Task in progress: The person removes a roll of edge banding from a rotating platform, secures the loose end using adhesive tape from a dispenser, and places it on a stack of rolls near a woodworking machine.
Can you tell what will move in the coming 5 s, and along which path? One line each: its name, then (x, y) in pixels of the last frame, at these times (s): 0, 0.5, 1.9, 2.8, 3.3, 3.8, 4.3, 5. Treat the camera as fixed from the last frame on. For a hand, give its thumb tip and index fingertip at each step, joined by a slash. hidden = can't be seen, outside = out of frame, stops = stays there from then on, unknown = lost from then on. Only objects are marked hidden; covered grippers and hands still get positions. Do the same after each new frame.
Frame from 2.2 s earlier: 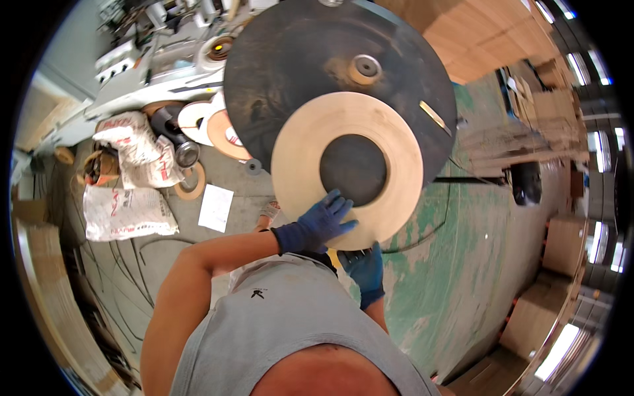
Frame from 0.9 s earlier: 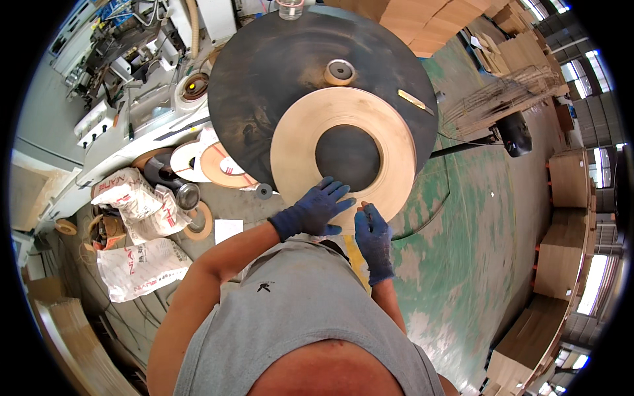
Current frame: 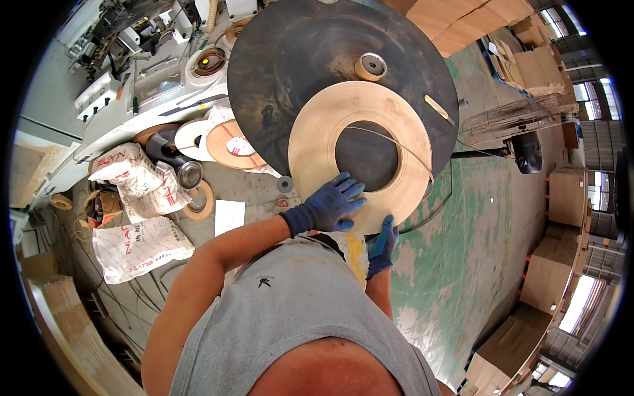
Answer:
left hand: (351, 225)/(363, 201) (345, 209)/(357, 194) (278, 118)/(280, 108) (289, 108)/(292, 98) (293, 107)/(297, 99) (305, 105)/(316, 87) (314, 97)/(325, 80) (302, 98)/(317, 84)
right hand: (391, 216)/(391, 210) (388, 216)/(388, 211) (383, 229)/(387, 222) (410, 105)/(409, 102) (402, 101)/(401, 104) (438, 145)/(435, 151) (432, 178)/(427, 183) (429, 209)/(428, 200)

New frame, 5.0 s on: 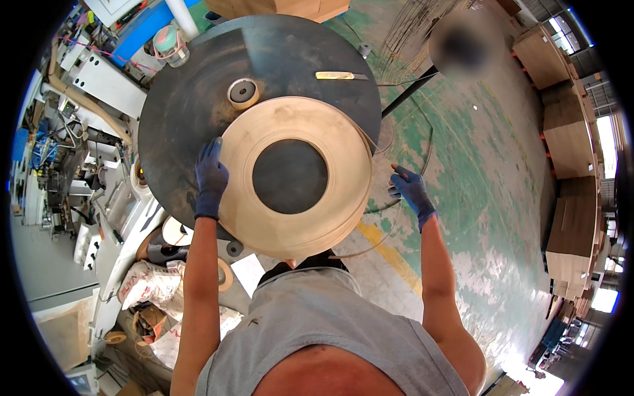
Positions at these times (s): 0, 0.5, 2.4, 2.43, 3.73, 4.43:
left hand: (215, 161)/(218, 140) (213, 190)/(211, 171) (217, 186)/(214, 170) (217, 189)/(214, 172) (201, 210)/(190, 198) (201, 249)/(208, 234)
right hand: (393, 177)/(391, 166) (380, 148)/(377, 144) (331, 247)/(330, 236) (330, 247)/(329, 236) (322, 230)/(322, 223) (289, 250)/(280, 243)

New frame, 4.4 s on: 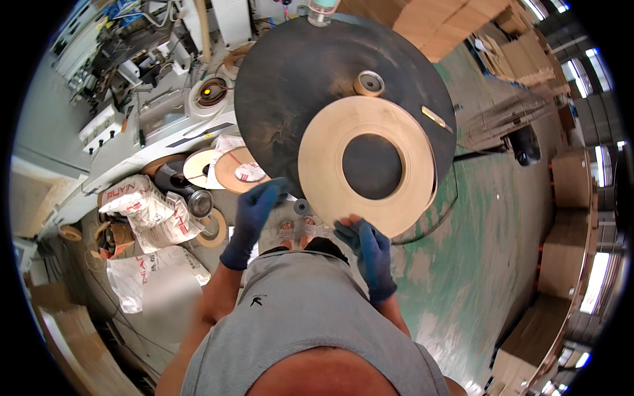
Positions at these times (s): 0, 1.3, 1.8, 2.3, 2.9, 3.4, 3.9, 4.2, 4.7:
blue work glove: hidden (298, 141) (313, 137) (312, 136) (324, 138) (308, 60) (298, 55) stops
blue work glove: hidden hidden hidden hidden hidden hidden (268, 122) (313, 94) (351, 61)
left hand: (271, 189)/(279, 180) (286, 80)/(287, 90) (301, 71)/(305, 79) (300, 70)/(303, 79) (311, 66)/(314, 75) (293, 38)/(303, 43) (271, 78)/(284, 76) (294, 50)/(298, 48) (232, 122)/(237, 115)
right hand: (358, 230)/(347, 221) (277, 120)/(282, 96) (299, 120)/(297, 103) (293, 122)/(294, 105) (310, 136)/(312, 108) (307, 129)/(305, 115) (287, 71)/(282, 77) (318, 54)/(320, 66) (352, 24)/(362, 32)

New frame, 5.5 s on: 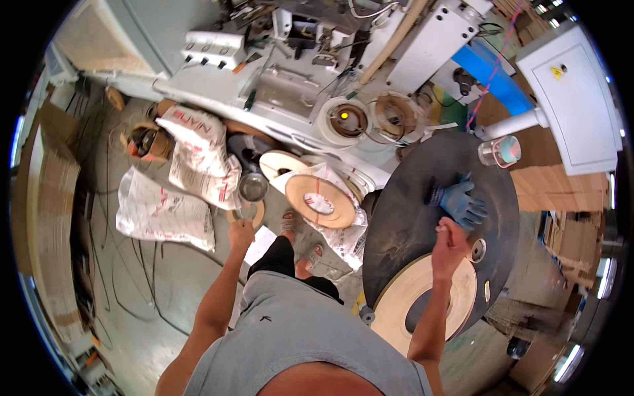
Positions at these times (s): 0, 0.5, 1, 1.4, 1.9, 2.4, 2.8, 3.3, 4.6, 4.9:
small clear tape roll: hidden hidden hidden (462, 9) (363, 89) (401, 256) (416, 333) (408, 355) (399, 360) (400, 361)
left hand: (251, 224)/(250, 229) (299, 141)/(301, 137) (240, 174)/(242, 172) (264, 163)/(266, 165) (337, 87)/(348, 73) (400, 244)/(411, 242) (412, 340)/(427, 328) (422, 352)/(421, 349) (411, 359)/(411, 354) (418, 358)/(414, 353)
right hand: (444, 226)/(443, 222) (468, 57)/(469, 52) (455, 9)/(466, 8) (462, 10)/(467, 12) (370, 100)/(373, 98) (381, 267)/(396, 257) (402, 340)/(413, 333) (397, 358)/(407, 354) (391, 360)/(398, 355) (398, 363)/(398, 356)

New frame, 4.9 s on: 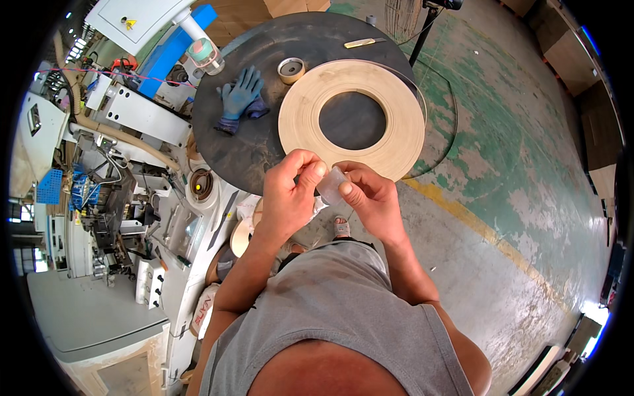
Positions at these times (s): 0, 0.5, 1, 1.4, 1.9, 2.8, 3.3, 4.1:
small clear tape roll: (333, 185) (350, 188) (360, 190) (376, 204) (425, 193) (463, 145) (442, 149) (431, 173)
left hand: (322, 164)/(319, 168) (320, 154)/(325, 162) (340, 184)/(339, 170) (344, 188)/(344, 185) (393, 164)/(392, 163) (416, 143)/(407, 141) (417, 181)/(412, 180) (398, 190)/(394, 191)
right hand: (340, 187)/(338, 183) (351, 173)/(346, 186) (350, 191)/(353, 188) (364, 206)/(364, 199) (420, 187)/(416, 189) (459, 140)/(458, 143) (437, 144)/(435, 147) (426, 163)/(425, 167)

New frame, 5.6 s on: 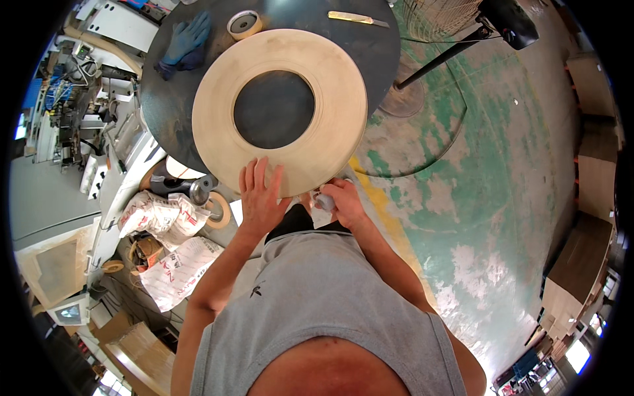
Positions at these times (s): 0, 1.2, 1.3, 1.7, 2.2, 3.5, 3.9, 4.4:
beige edge banding roll: (278, 112) (283, 121) (286, 124) (286, 132) (285, 136) (293, 142) stops
small clear tape roll: (325, 202) (322, 225) (320, 228) (318, 231) hidden hidden hidden hidden
left hand: (287, 194)/(281, 165) (285, 210)/(299, 176) (281, 212)/(297, 179) (273, 219)/(289, 189) (275, 224)/(291, 192) (269, 220)/(284, 192) (290, 182)/(297, 178) (299, 184)/(305, 181)
right hand: (323, 187)/(318, 186) (322, 213)/(317, 208) (319, 216)/(314, 210) (315, 222)/(310, 218) (318, 194)/(316, 179) (329, 185)/(305, 180) (329, 182)/(305, 173) (333, 183)/(313, 170)

